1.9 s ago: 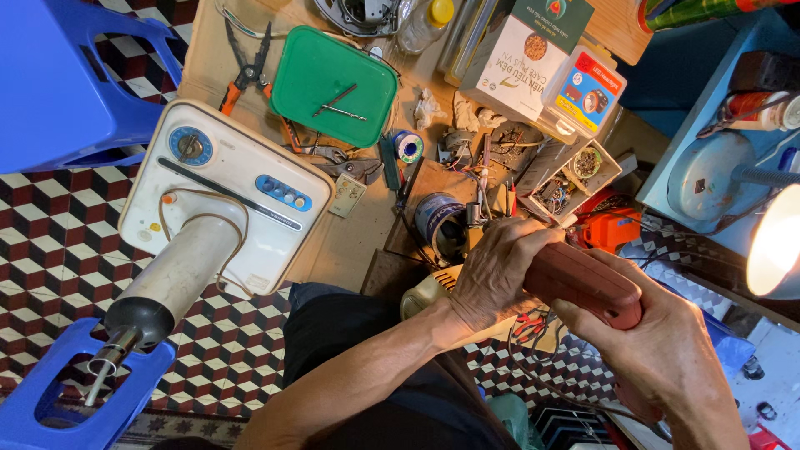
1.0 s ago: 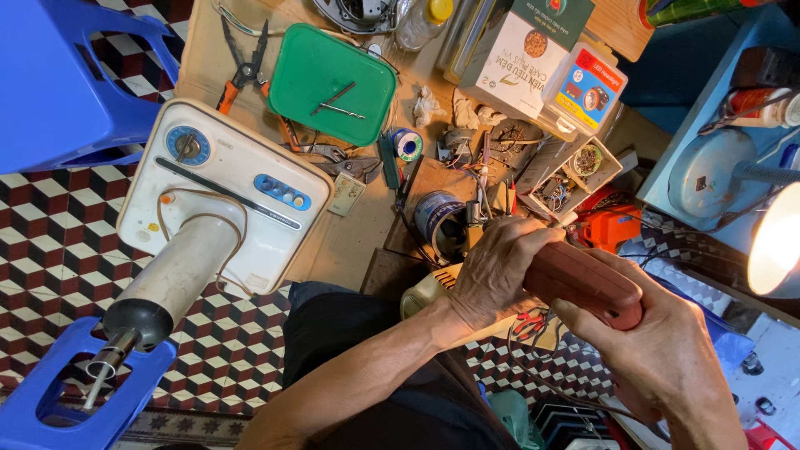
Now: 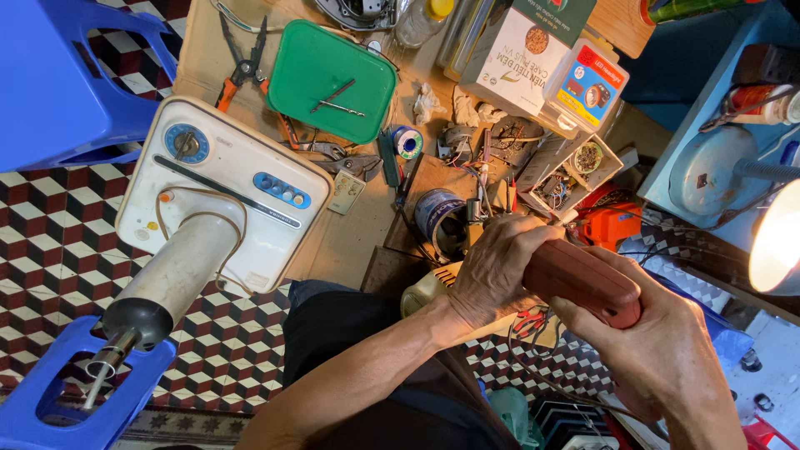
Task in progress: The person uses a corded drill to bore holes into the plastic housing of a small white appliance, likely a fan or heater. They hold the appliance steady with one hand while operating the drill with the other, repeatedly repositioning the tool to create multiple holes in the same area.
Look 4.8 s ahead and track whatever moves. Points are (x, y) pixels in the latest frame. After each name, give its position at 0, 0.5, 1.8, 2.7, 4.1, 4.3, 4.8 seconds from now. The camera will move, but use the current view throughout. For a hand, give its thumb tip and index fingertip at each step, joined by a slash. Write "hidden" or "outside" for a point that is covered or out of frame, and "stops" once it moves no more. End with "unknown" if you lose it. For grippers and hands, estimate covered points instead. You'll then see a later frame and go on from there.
red corded drill: (581, 284) (578, 284) (575, 285) (573, 278) (594, 315) (596, 324) (599, 315)
cream fan motor housing: (430, 292) (430, 292) (430, 292) (430, 292) (454, 328) stops
left hand: (558, 293)/(553, 230) (557, 293)/(549, 230) (558, 288)/(546, 229) (547, 298)/(542, 221) (445, 325)/(388, 245) (437, 311)/(369, 248) (443, 334)/(385, 256)
right hand: (562, 306)/(596, 256) (558, 309)/(584, 257) (557, 310)/(581, 256) (554, 307)/(578, 254) (585, 345)/(599, 306) (586, 353)/(606, 306) (588, 341)/(605, 300)

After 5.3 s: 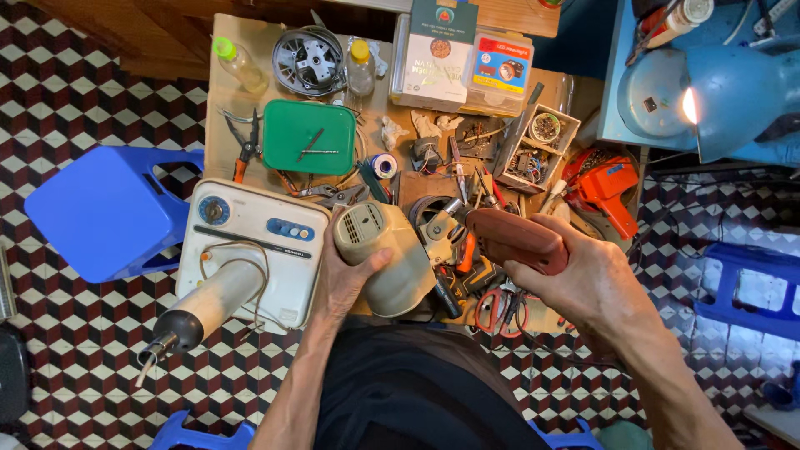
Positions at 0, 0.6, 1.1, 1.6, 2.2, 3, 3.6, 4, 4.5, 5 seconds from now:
red corded drill: (518, 241) (502, 240) (499, 237) (503, 235) (502, 228) (500, 223) (497, 220) stops
cream fan motor housing: (389, 259) (382, 247) (379, 247) stops
left hand: (390, 255)/(356, 208) (390, 249)/(347, 205) (389, 253)/(343, 206) stops
right hand: (504, 264)/(525, 223) (482, 266)/(513, 226) (482, 259)/(513, 209) (495, 258)/(523, 215) (485, 247)/(514, 209) (484, 244)/(509, 216) (478, 240)/(507, 215) (481, 245)/(507, 212) (480, 244)/(517, 202) (478, 246)/(513, 198)

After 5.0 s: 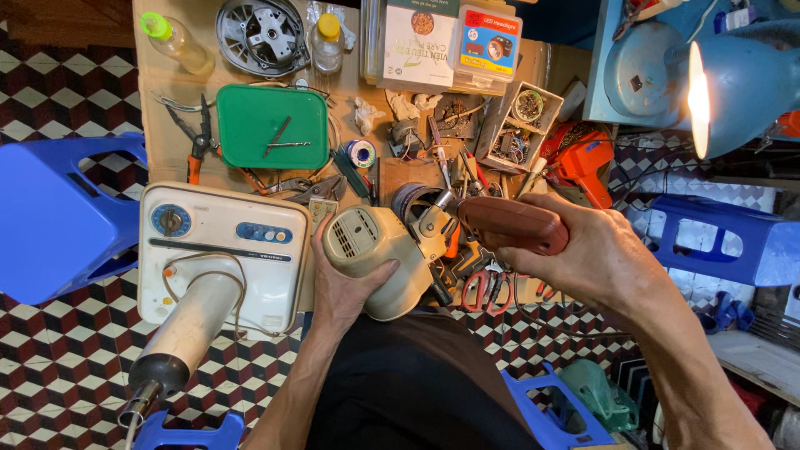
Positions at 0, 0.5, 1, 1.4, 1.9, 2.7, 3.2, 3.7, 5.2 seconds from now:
red corded drill: (514, 225) (513, 230) (506, 243) (501, 240) (509, 244) (555, 276) (538, 272) (532, 268) (550, 220)
cream fan motor housing: (378, 260) (377, 259) (374, 255) (373, 254) (375, 255) (390, 266) (393, 266) (390, 264) (383, 261)
right hand: (500, 260)/(527, 200) (504, 262)/(521, 200) (499, 278)/(514, 206) (489, 277)/(508, 207) (499, 280)/(516, 216) (553, 298)/(564, 269) (537, 295)/(547, 261) (533, 293)/(540, 262) (538, 236)/(541, 208)

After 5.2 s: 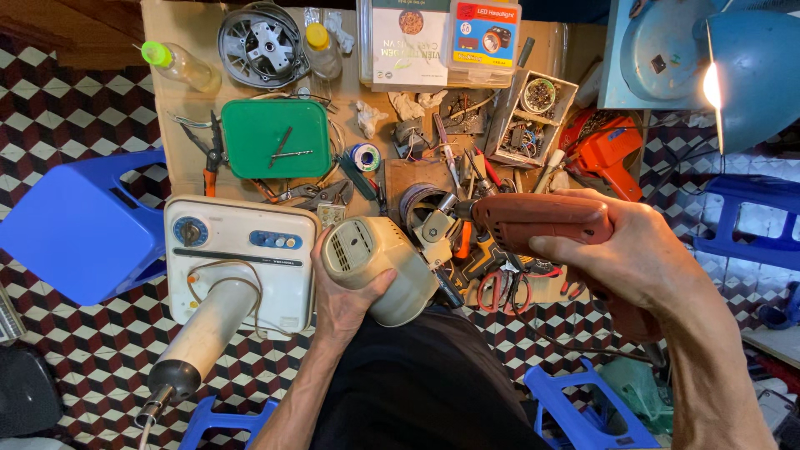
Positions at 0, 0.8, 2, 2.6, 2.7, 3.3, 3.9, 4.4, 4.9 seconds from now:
red corded drill: (545, 222) (531, 234) (514, 238) (528, 235) (540, 243) (584, 246) (611, 256) (585, 244) (607, 251)
cream fan motor housing: (380, 267) (383, 265) (392, 265) (416, 277) (426, 281) (442, 283) (438, 255) (437, 234) (440, 227)
left hand: (392, 275)/(334, 228) (396, 276)/(335, 225) (407, 279)/(334, 231) (426, 313)/(366, 251) (435, 324)/(377, 257) (449, 336)/(405, 265) (448, 322)/(404, 243) (437, 291)/(394, 216) (447, 274)/(402, 208)
right hand: (530, 241)/(538, 210) (514, 264)/(525, 220) (498, 263)/(523, 211) (514, 262)/(530, 228) (519, 261)/(501, 214) (587, 266)/(592, 230) (623, 281)/(619, 248) (611, 265)/(593, 237) (636, 274)/(611, 241)

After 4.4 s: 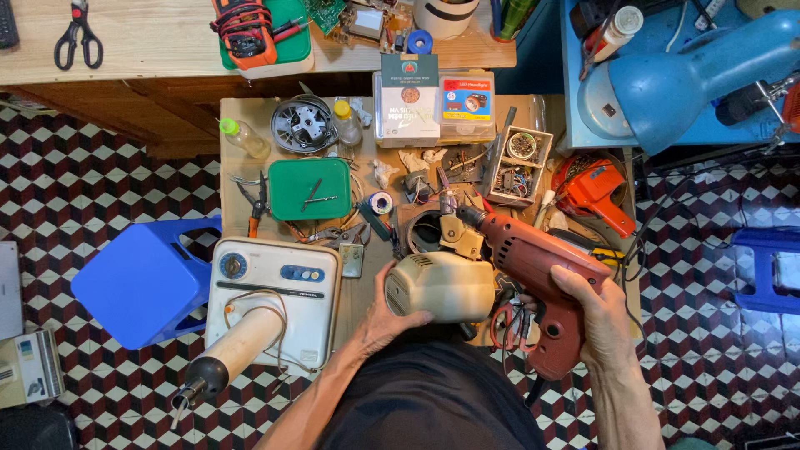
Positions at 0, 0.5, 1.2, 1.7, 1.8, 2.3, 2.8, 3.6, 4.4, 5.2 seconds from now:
red corded drill: (541, 260) (558, 262) (562, 266) (542, 271) (530, 270) (493, 276) (454, 260) (425, 253) (442, 265) (464, 280)
cream fan motor housing: (441, 288) (443, 281) (449, 266) (424, 275) stops
thin dark drill bit: (311, 195) (311, 195) (311, 195) (311, 195) (311, 195) (311, 195) (311, 195) (311, 195) hidden (329, 174)
thin dark drill bit: hidden hidden hidden (464, 186) (444, 184) (390, 188) (330, 192) hidden hidden hidden
left hand: (429, 321)/(391, 260) (436, 303)/(396, 251) (435, 274)/(398, 228) (428, 258)/(396, 224) (450, 244)/(433, 216) (418, 185)/(448, 205) (382, 182)/(413, 194) (350, 177)/(380, 182) (323, 194)/(318, 187) (339, 185)/(334, 182)
right hand: (559, 271)/(552, 257) (580, 276)/(566, 257) (585, 283)/(571, 264) (583, 288)/(547, 268) (570, 289)/(532, 271) (555, 295)/(509, 264) (503, 260)/(468, 250) (469, 256)/(443, 246) (468, 268)/(451, 269) (499, 289)/(469, 279)

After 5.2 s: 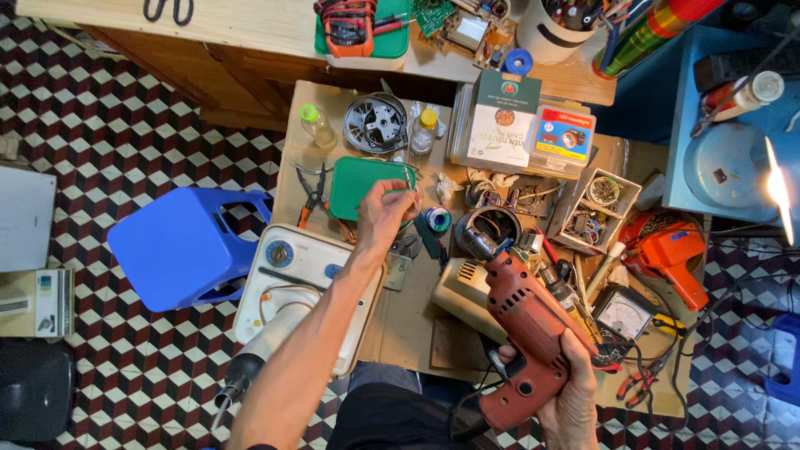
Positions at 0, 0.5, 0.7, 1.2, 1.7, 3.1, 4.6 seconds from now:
red corded drill: (530, 315) (530, 302) (514, 301) (468, 301) (504, 306) (515, 320) (644, 378)
thin dark drill bit: (408, 179) (448, 199) (441, 205) (379, 222) (427, 208) (457, 204) hidden
left hand: (412, 191)/(406, 186) (453, 206)/(457, 202) (441, 210)/(452, 206) (375, 220)/(395, 217) (421, 210)/(442, 212) (528, 237)/(512, 257) (553, 375)/(513, 268)
right hand: (572, 334)/(533, 315) (576, 327)/(536, 305) (558, 321)/(515, 302) (520, 312)/(480, 293) (552, 319)/(505, 302) (563, 334)/(519, 307) (680, 400)/(651, 384)

